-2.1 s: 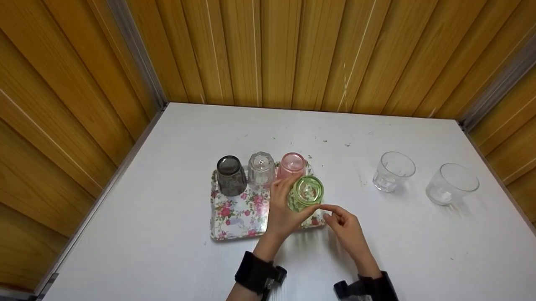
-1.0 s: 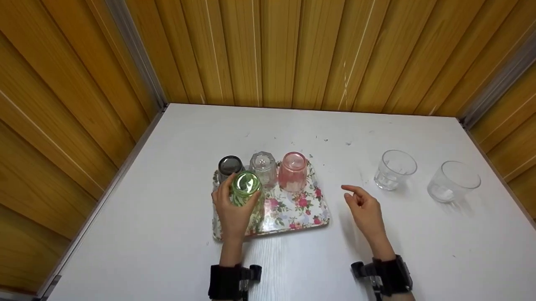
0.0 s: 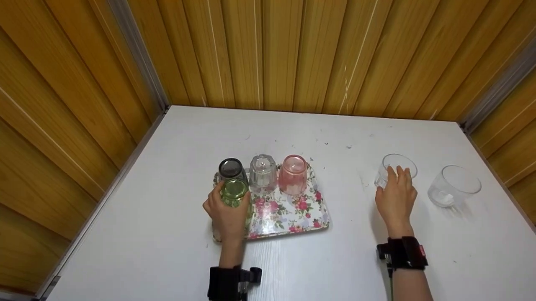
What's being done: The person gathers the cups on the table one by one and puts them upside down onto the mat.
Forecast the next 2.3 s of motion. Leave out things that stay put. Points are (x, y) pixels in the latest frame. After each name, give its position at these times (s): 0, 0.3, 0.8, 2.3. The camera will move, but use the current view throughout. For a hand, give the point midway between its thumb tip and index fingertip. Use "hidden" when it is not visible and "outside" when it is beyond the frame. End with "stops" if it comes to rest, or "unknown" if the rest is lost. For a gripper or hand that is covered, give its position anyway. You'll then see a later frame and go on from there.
green glass cup: (235, 195) (234, 196) (233, 197) (225, 205)
left hand: (240, 190) (238, 193) (236, 194) (262, 168)

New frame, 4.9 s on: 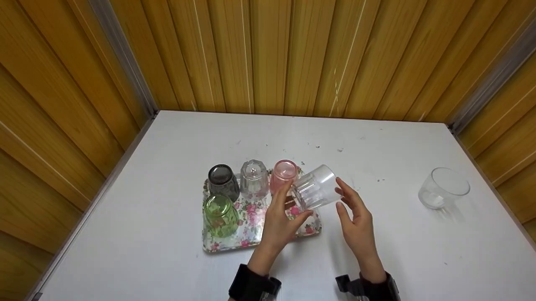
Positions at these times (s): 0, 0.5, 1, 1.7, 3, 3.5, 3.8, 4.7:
clear glass with faceted base: (317, 187) (315, 187) (316, 188) (314, 189) (310, 193) (306, 197) (304, 199) (296, 204)
right hand: (343, 194) (344, 194) (343, 194) (343, 195) (336, 198) (330, 202) (327, 204) (316, 211)

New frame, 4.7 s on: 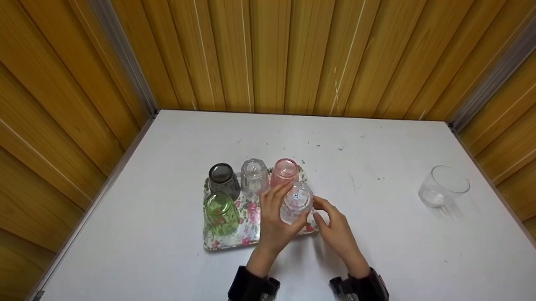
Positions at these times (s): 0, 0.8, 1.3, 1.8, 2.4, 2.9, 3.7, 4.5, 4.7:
clear glass with faceted base: (296, 202) (292, 201) (289, 201) (288, 201) (287, 202) (283, 201) (278, 199) (270, 201) (268, 202)
left hand: (305, 200) (303, 208) (298, 206) (298, 204) (297, 203) (292, 201) (288, 203) (280, 205) (279, 204)
right hand: (317, 209) (311, 213) (308, 215) (305, 218) (304, 219) (307, 216) (313, 213) (355, 196) (392, 185)

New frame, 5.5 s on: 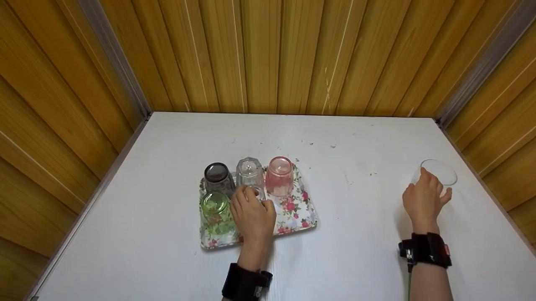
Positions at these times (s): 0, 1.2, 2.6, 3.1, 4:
smooth clear glass: (433, 178) (363, 188) (314, 193) (312, 191) (310, 194)
left hand: (262, 201) (298, 199) (305, 201) stops
right hand: (424, 182) (376, 195) (337, 194) stops

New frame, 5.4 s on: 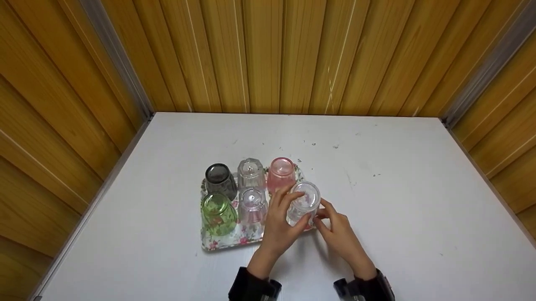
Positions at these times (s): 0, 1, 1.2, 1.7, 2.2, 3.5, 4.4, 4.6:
smooth clear glass: (303, 202) (300, 202) (296, 201) (292, 201) stops
left hand: (311, 206) (306, 207) (303, 206) (297, 207) (297, 207) (206, 246) stops
right hand: (318, 211) (316, 216) (319, 217) (319, 221) stops

